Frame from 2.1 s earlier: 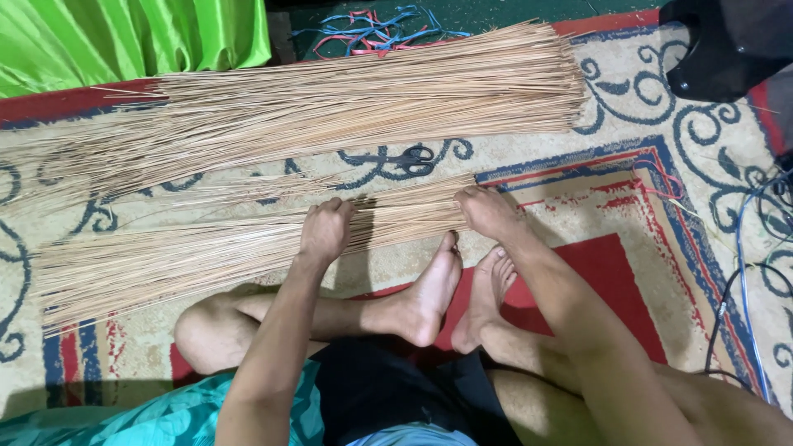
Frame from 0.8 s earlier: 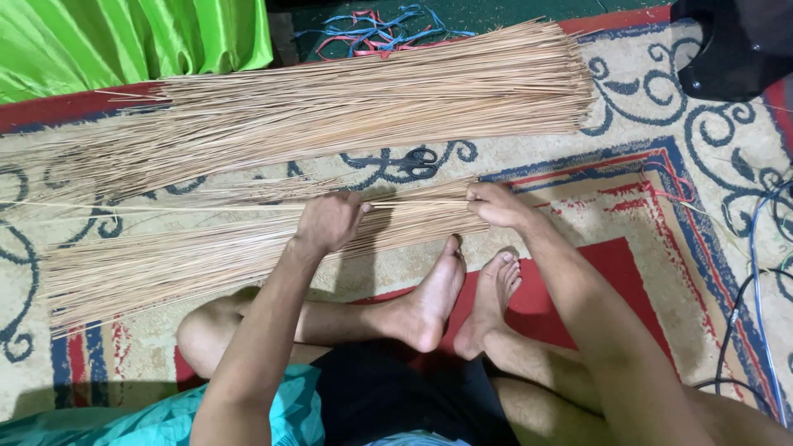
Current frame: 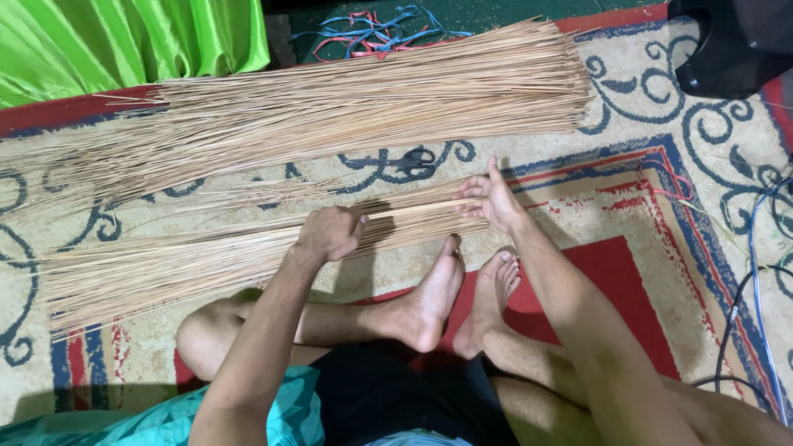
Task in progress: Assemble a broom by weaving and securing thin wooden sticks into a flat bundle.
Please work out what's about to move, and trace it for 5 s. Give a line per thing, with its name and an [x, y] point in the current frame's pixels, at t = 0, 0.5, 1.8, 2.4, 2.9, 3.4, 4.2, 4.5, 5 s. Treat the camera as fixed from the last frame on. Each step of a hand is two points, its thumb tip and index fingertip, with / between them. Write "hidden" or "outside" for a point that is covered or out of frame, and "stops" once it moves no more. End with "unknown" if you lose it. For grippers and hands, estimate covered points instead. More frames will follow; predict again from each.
few long thin wooden sticks: hidden hidden hidden hidden hidden hidden [249, 168] [249, 201] [258, 226]
left hand: [360, 225]/[352, 234] [368, 224]/[366, 229] [366, 232]/[364, 224] [349, 238]/[340, 218] [348, 238]/[338, 220] [318, 186]/[310, 179] [303, 168]/[304, 161] [308, 201]/[311, 195] [338, 222]/[342, 216]
right hand: [494, 156]/[462, 189] [484, 185]/[482, 179] [483, 198]/[478, 188] [475, 210]/[474, 194] [470, 206]/[472, 189] [392, 172]/[393, 165] [355, 155]/[352, 143] [369, 183]/[366, 175] [415, 201]/[417, 199]

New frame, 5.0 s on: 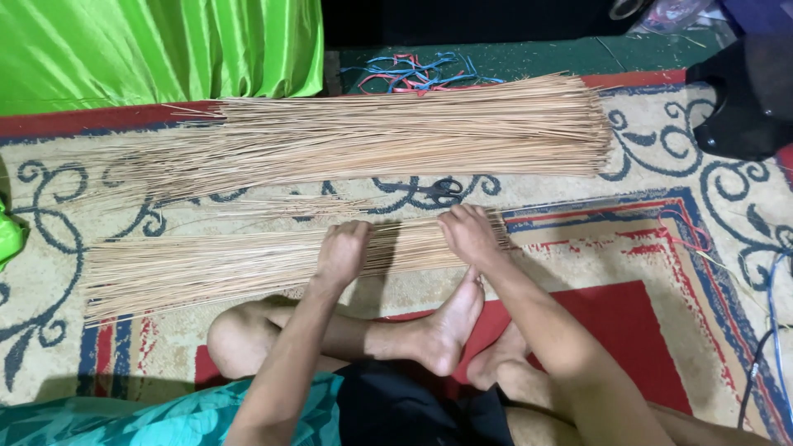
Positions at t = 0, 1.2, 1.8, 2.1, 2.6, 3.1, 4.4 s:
few long thin wooden sticks: [291, 235] [294, 245] hidden hidden hidden [295, 249] [299, 258]
left hand: [365, 240]/[370, 234] [378, 246]/[378, 245] [382, 238]/[380, 236] [369, 249]/[369, 242] [373, 255]/[371, 246] [364, 248]/[375, 228] [370, 249]/[373, 249]
right hand: [440, 226]/[442, 224] [491, 238]/[492, 236] [506, 235]/[504, 230] [497, 237]/[495, 234] [492, 237]/[494, 233] [506, 227]/[502, 223] [495, 221]/[510, 209]

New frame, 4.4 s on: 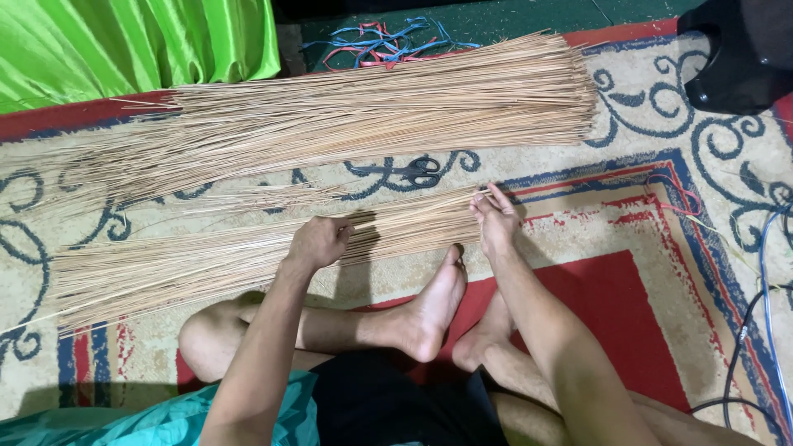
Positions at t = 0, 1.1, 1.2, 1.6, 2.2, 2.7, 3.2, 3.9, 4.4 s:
few long thin wooden sticks: [273, 250] [267, 256] [267, 257] [292, 245] [334, 235] [375, 230] [424, 230] [463, 226] [493, 226]
left hand: [346, 236]/[350, 235] [351, 236]/[354, 242] [351, 238]/[353, 245] [374, 248]/[373, 251] [354, 242]/[361, 246] [363, 245]/[363, 245] [376, 241]/[381, 243] [370, 239]/[378, 240] [360, 240]/[368, 241]
right hand: [476, 196]/[492, 183] [478, 196]/[490, 185] [482, 193]/[494, 184] [408, 234]/[397, 229] [434, 231]/[430, 231] [428, 238]/[425, 236] [408, 240]/[402, 237] [404, 238]/[400, 236] [410, 238]/[406, 233]

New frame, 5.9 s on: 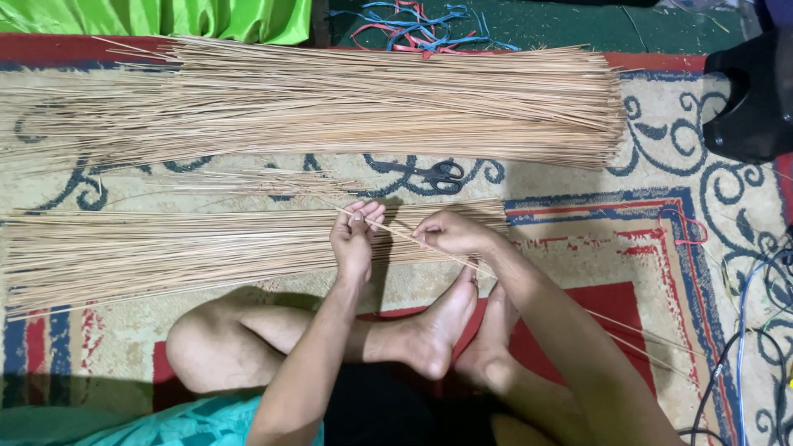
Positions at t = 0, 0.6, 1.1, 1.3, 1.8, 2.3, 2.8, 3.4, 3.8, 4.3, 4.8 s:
black-handled scissors: [431, 173] [430, 182] [400, 191] [392, 199] [377, 199] [374, 203] [425, 174] stops
few long thin wooden sticks: [502, 278] [485, 273] [489, 277] [490, 279] [485, 275] [485, 275] [486, 276] [499, 270] [496, 245] [549, 230] [516, 228]
left hand: [354, 214]/[360, 203] [353, 216]/[355, 203] [358, 215]/[362, 202] [361, 215]/[365, 203] [363, 217]/[368, 205] [370, 218]/[376, 210] [366, 219]/[370, 206] [343, 215]/[346, 203] [285, 213]/[285, 202] [384, 248]/[393, 238] [359, 251]/[349, 250]
right hand: [425, 236]/[412, 236] [456, 195]/[453, 188] [413, 214]/[434, 201] [406, 217]/[424, 204] [390, 216]/[403, 192] [387, 215]/[400, 192] [445, 185]/[450, 175] [407, 236]/[407, 248] [426, 237]/[420, 246] [411, 245]/[408, 246] [444, 239]/[440, 236]

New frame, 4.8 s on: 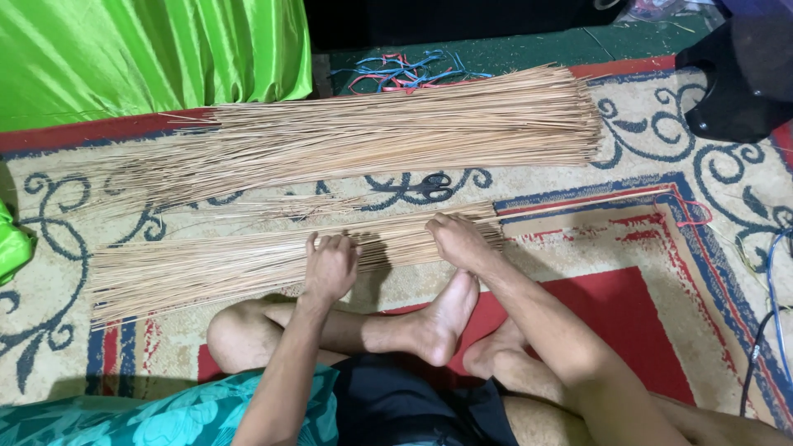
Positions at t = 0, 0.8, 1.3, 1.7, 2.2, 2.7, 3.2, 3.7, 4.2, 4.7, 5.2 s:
few long thin wooden sticks: [496, 218] [416, 233] [385, 230] [337, 236] hidden hidden hidden hidden hidden hidden hidden
left hand: [359, 252]/[352, 253] [378, 252]/[371, 247] [353, 246]/[351, 246] [369, 244]/[371, 245] [386, 233]/[385, 236] [394, 234]/[393, 234] [392, 242]/[389, 232] [384, 249]/[381, 241] [382, 254]/[380, 244] stops
right hand: [433, 235]/[431, 234] [431, 242]/[430, 240] [449, 236]/[449, 232] [435, 236]/[434, 233] [496, 212]/[496, 201] [500, 217]/[500, 209] [503, 218]/[502, 213] [502, 207]/[500, 211] [507, 210]/[500, 212] [507, 211]/[504, 208] [491, 225]/[501, 211]

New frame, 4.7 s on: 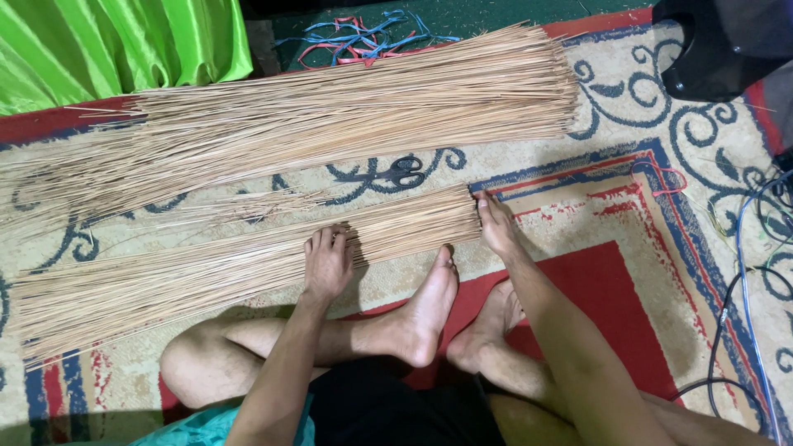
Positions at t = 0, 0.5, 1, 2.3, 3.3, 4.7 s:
few thin wooden sticks: hidden hidden hidden hidden [305, 150] [346, 233]
left hand: [350, 252]/[348, 242] [351, 252]/[349, 243] [349, 254]/[347, 240] [285, 174]/[282, 172] [279, 165]/[277, 164] [305, 251]/[306, 250]
right hand: [482, 198]/[478, 192] [466, 212]/[476, 196] [465, 211]/[478, 196] [333, 157]/[331, 141] [331, 158]/[330, 142] [430, 232]/[432, 229]

